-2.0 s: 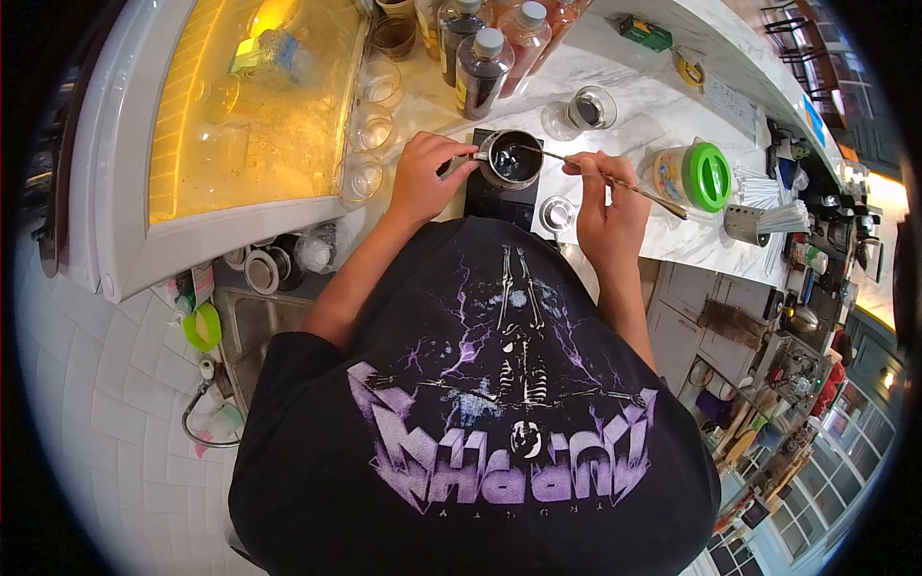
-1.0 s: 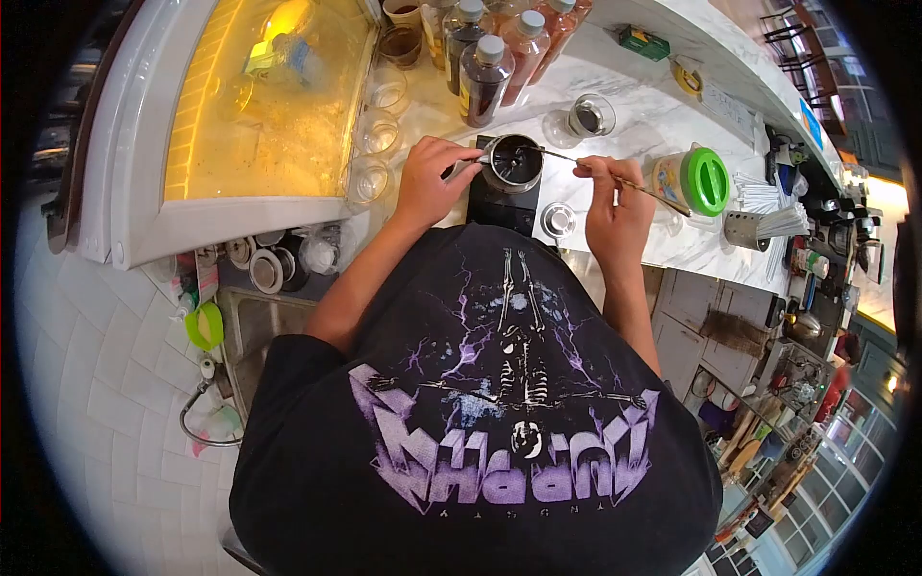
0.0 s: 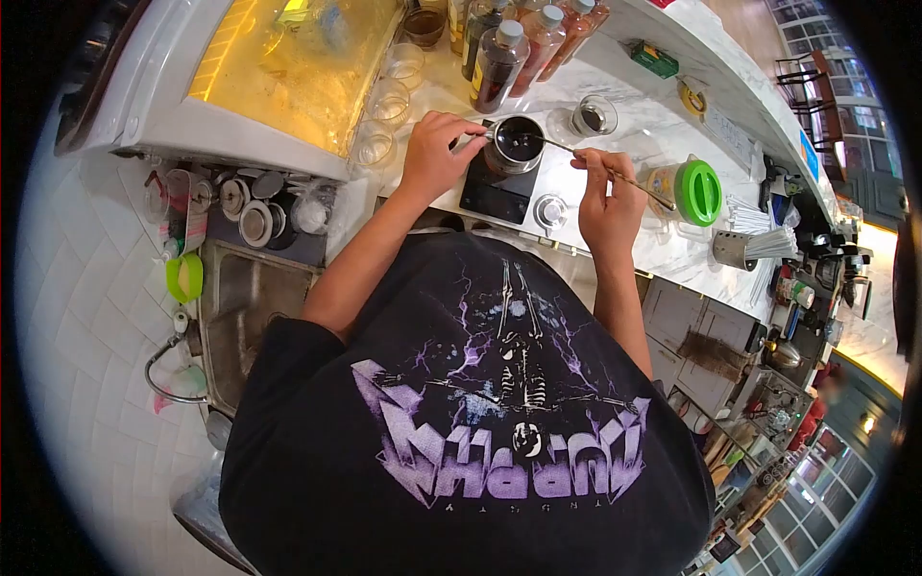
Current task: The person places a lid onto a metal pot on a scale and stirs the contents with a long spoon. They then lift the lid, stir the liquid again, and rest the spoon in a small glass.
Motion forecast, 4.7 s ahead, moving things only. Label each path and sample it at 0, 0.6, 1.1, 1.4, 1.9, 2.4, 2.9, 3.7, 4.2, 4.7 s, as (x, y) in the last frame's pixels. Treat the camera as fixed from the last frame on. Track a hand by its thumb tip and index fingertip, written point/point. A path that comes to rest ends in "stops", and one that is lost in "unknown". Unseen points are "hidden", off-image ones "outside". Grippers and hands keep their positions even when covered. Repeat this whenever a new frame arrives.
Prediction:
long metal bar spoon: (594, 163) (587, 162) (598, 148) (603, 151) (601, 146) (605, 146) (608, 148) (614, 138) (624, 138) (628, 145)
right hand: (582, 156)/(582, 158) (576, 156)/(576, 154) (592, 146)/(587, 144) (588, 149)/(590, 147) (587, 146)/(590, 146) (590, 146)/(595, 145) (592, 146)/(597, 146) (601, 134)/(597, 135) (614, 131)/(609, 137) (620, 138)/(614, 141)

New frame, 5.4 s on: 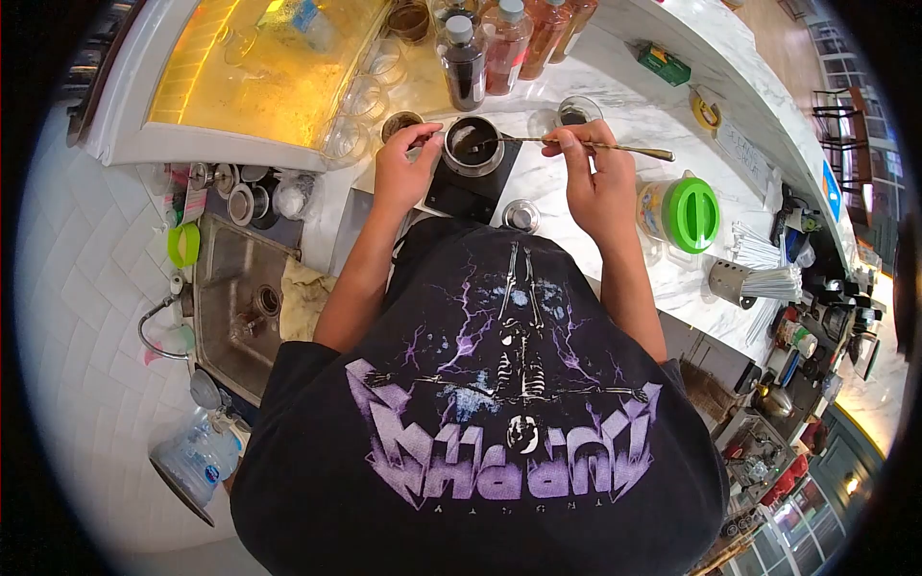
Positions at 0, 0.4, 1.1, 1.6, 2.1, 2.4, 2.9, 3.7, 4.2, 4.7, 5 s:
long metal bar spoon: (572, 144) (567, 110) (555, 87) (553, 85) (552, 83) (546, 80) (539, 73) (545, 79) (554, 83) (545, 77) (534, 71)
right hand: (560, 135)/(558, 140) (560, 101)/(558, 113) (553, 66)/(547, 77) (549, 65)/(552, 82) (545, 64)/(544, 76) (542, 58)/(546, 74) (534, 49)/(536, 62) (554, 46)/(555, 63) (568, 52)/(565, 65) (550, 44)/(551, 57) (538, 38)/(535, 49)

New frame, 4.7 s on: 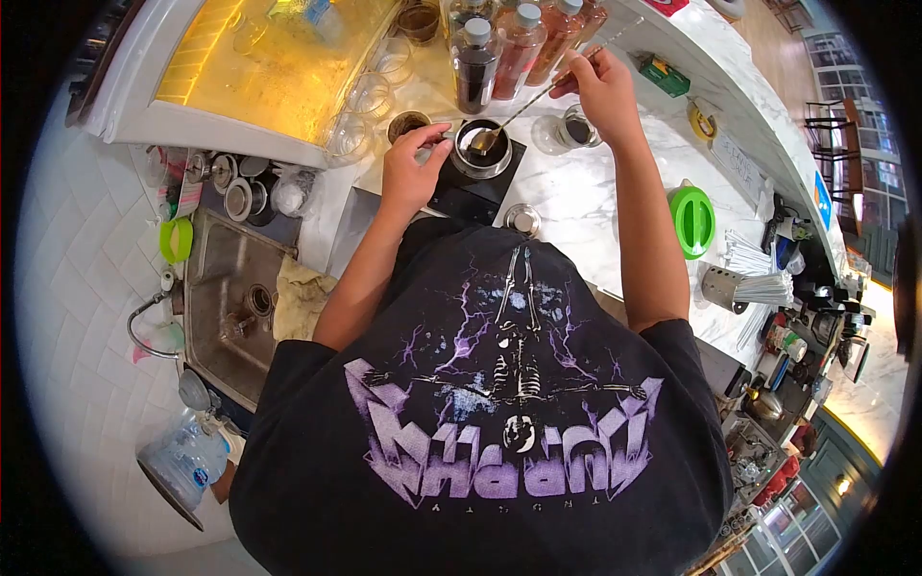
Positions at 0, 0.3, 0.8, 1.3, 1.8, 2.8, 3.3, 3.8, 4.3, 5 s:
long metal bar spoon: (558, 84) (547, 77) (560, 93) (564, 110) (563, 122) (556, 128) (609, 130) (649, 135) (659, 137) (657, 126)
small round metal lid: (483, 145) (482, 146) (478, 144) (477, 144) (479, 145) (479, 144) (529, 126) (580, 124) stops
right hand: (565, 52)/(564, 65) (554, 46)/(549, 56) (580, 62)/(575, 72) (594, 85)/(590, 95) (598, 106)/(591, 111) (603, 113)/(597, 117) (652, 125)/(646, 131) (687, 136)/(679, 138) (689, 132)/(683, 137) (681, 114)/(673, 122)

